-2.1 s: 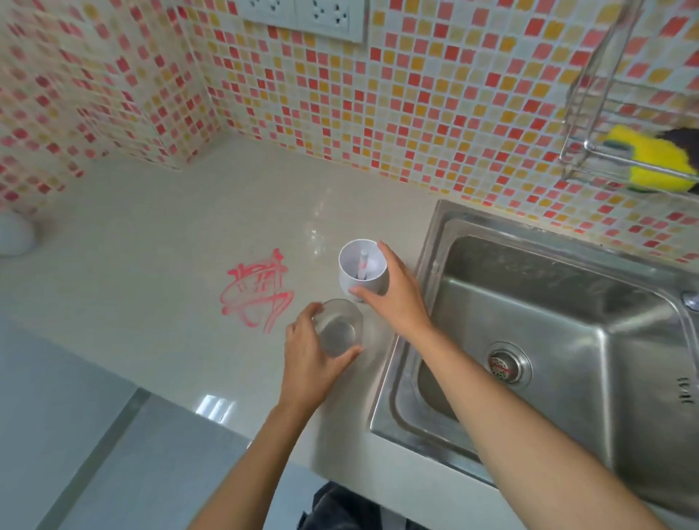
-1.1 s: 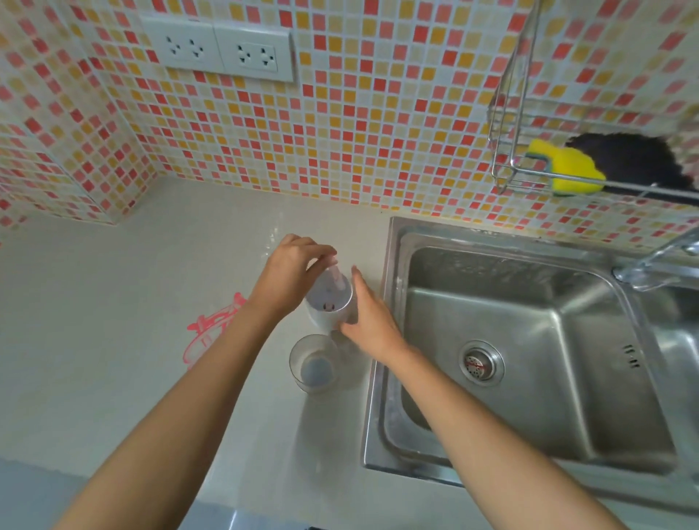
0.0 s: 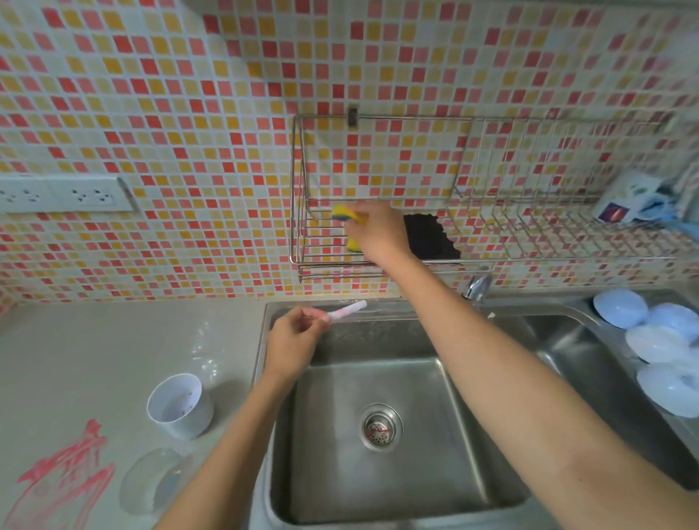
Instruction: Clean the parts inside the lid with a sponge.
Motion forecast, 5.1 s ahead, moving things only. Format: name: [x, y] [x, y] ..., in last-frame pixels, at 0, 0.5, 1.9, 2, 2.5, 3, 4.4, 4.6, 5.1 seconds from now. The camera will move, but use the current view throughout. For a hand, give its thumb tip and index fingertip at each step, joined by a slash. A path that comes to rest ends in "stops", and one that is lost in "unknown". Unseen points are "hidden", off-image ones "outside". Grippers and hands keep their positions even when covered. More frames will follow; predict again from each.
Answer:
small white wick tube: [346, 311] [382, 307] [386, 328] [392, 327] [378, 323] [381, 330] [379, 330] [384, 333] [398, 334]
yellow and green sponge: [349, 222] [405, 304] [404, 332] [414, 331] [413, 332] [394, 330] [396, 333] [401, 338] [409, 331]
left hand: [327, 319]/[326, 321] [380, 310]/[376, 311] [383, 322]/[379, 334] [379, 320]/[381, 332] [361, 320]/[360, 329] [371, 325]/[370, 331] [378, 324]/[381, 334] [382, 326]/[385, 336] [399, 342]/[400, 326]
right hand: [351, 219]/[345, 210] [400, 311]/[394, 296] [408, 341]/[402, 315] [409, 342]/[407, 315] [415, 338]/[414, 317] [387, 341]/[387, 316] [403, 348]/[399, 323] [404, 348]/[401, 323] [415, 333]/[406, 320]

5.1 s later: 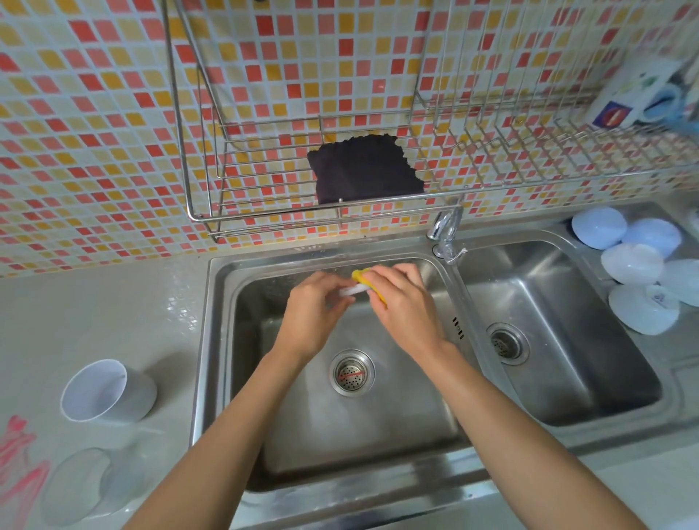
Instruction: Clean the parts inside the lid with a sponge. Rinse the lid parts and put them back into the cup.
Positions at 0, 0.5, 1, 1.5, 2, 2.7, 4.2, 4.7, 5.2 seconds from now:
small white wick tube: [353, 290] [375, 281] [394, 272] [406, 281] [439, 258] [433, 266] [379, 291] [355, 347] [288, 319]
yellow and green sponge: [367, 283] [390, 280] [406, 273] [423, 280] [434, 278] [448, 307] [449, 265] [416, 321] [340, 181]
left hand: [354, 300]/[355, 281] [368, 278]/[371, 286] [399, 273]/[393, 273] [397, 278]/[389, 275] [435, 259]/[432, 252] [430, 259]/[423, 252] [376, 290]/[369, 288] [357, 350]/[351, 345] [281, 318]/[276, 313]
right hand: [373, 287]/[362, 272] [399, 290]/[395, 265] [418, 285]/[411, 260] [436, 287]/[427, 265] [438, 277]/[445, 250] [458, 296]/[450, 277] [456, 262]/[449, 256] [434, 337]/[417, 321] [349, 173]/[348, 167]

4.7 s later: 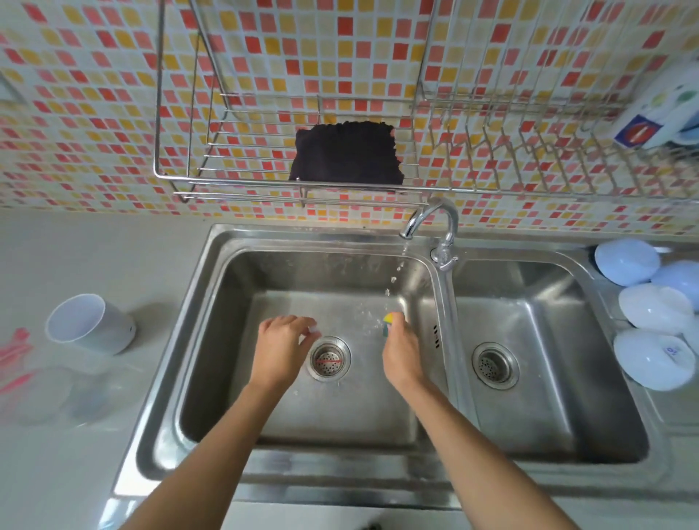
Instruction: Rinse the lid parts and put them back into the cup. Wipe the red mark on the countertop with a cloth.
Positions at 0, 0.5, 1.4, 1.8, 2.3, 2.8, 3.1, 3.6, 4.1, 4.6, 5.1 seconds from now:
white humidifier lid: [90, 325] [90, 325] [90, 325] [93, 323] [90, 323] [109, 362] [40, 364] [26, 366] [51, 363] stops
clear plastic cup: [57, 396] [57, 396] [57, 396] [57, 396] [57, 396] [71, 387] [73, 375] [61, 385] [58, 384] [86, 390] hidden
small white wick tube: [311, 331] [232, 287] [20, 301] [46, 324] [57, 321] [75, 364] hidden hidden hidden hidden hidden
yellow and green sponge: [390, 320] [279, 157] [261, 155] stops
left hand: [316, 335]/[312, 329] [229, 286]/[227, 280] [23, 289]/[26, 285] [50, 318]/[58, 311] [48, 317]/[64, 299] [43, 424]/[58, 372] [76, 400]/[74, 348] [70, 400]/[69, 353] [75, 394]/[62, 348] [39, 405]/[32, 351] [128, 195]/[89, 133]
right hand: [401, 339]/[388, 320] [281, 148]/[284, 142] [149, 168]/[148, 154] [78, 360]/[97, 302] [55, 358]/[93, 304] [97, 399]/[92, 333] [22, 394]/[35, 329] [13, 390]/outside [15, 382]/[52, 326] outside/[58, 298] [240, 148]/[239, 115]

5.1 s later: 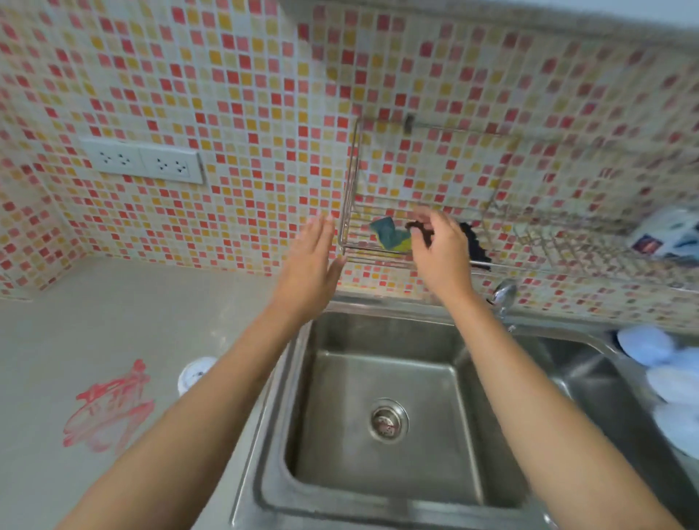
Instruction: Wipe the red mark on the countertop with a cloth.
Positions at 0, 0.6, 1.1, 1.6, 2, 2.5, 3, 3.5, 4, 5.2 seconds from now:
white humidifier lid: [196, 375] [196, 375] [196, 375] [210, 377] [218, 378] [38, 345] outside outside [37, 331] [14, 319]
clear plastic cup: hidden hidden hidden [213, 405] [132, 393] [28, 378] outside outside [27, 366] [7, 355]
dark cloth: [467, 243] [443, 244] [408, 212] [281, 359] [273, 373] [137, 475] [159, 452] [218, 342] [233, 305] [181, 389]
left hand: [345, 251]/[328, 212] [405, 239]/[381, 209] [320, 281]/[299, 245] [221, 385]/[184, 345] [231, 400]/[207, 358] [72, 357]/[27, 337] outside [12, 367]/outside [63, 345]/[17, 328] [51, 337]/outside
right hand: [415, 229]/[415, 210] [424, 237]/[435, 232] [425, 197]/[425, 191] [271, 334]/[272, 331] [259, 370]/[254, 360] [72, 508]/[75, 467] [82, 476]/[83, 438] [152, 356]/[163, 334] [177, 313]/[189, 297] [116, 402]/[128, 375]

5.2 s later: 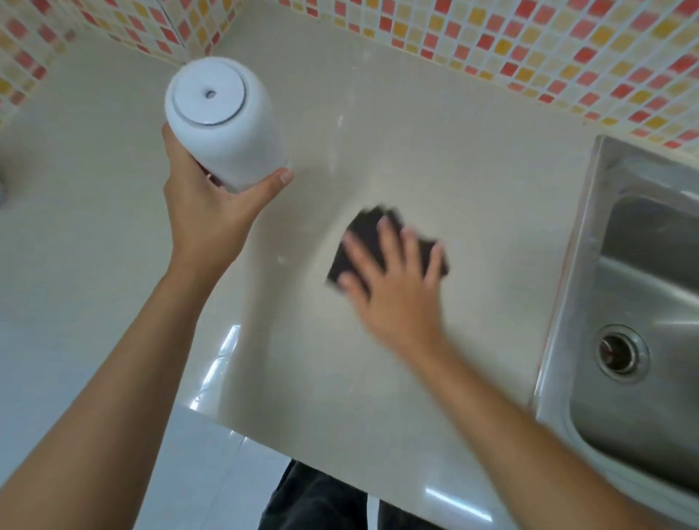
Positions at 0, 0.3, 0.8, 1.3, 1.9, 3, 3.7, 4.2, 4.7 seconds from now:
white humidifier lid: [224, 121] [245, 146] [323, 142] [396, 152] [419, 201] [417, 208] stops
clear plastic cup: [222, 184] [237, 204] [300, 195] [366, 203] [387, 240] [404, 237] stops
dark cloth: [382, 251] [458, 169] [473, 180] [421, 398] [547, 188] [509, 344] outside hidden outside
left hand: [286, 171]/[200, 109] [299, 193]/[223, 133] [367, 189]/[304, 120] [433, 201]/[378, 128] [452, 246]/[401, 178] [476, 305]/[468, 305] outside unknown
right hand: [349, 276]/[354, 237] [423, 179]/[435, 150] [436, 194]/[446, 163] [386, 444]/[382, 386] [507, 193]/[523, 167] [529, 296]/[522, 300] outside unknown

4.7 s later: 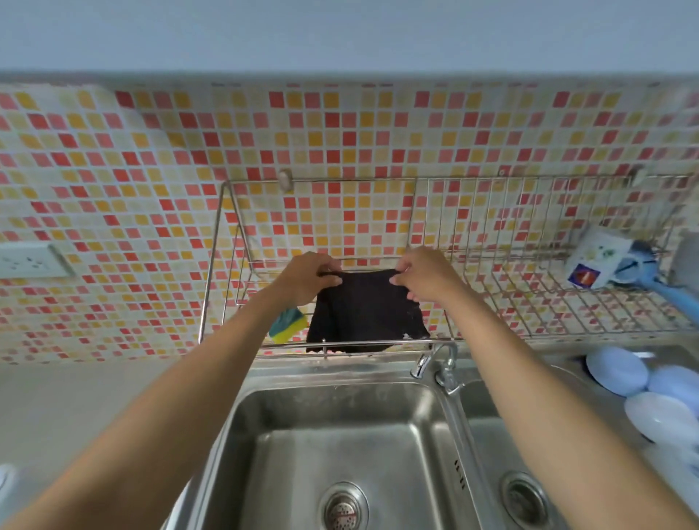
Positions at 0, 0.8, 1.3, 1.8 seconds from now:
yellow and green sponge: [288, 325] [288, 325] [288, 301] [275, 312]
dark cloth: [366, 310] [354, 321] [348, 322] [347, 323]
left hand: [338, 281]/[336, 276] [330, 291]/[300, 309] [305, 316]/[282, 287] [292, 343]/[277, 305]
right hand: [394, 281]/[400, 279] [361, 321]/[369, 325] [367, 325]/[349, 318] [367, 319]/[377, 304]

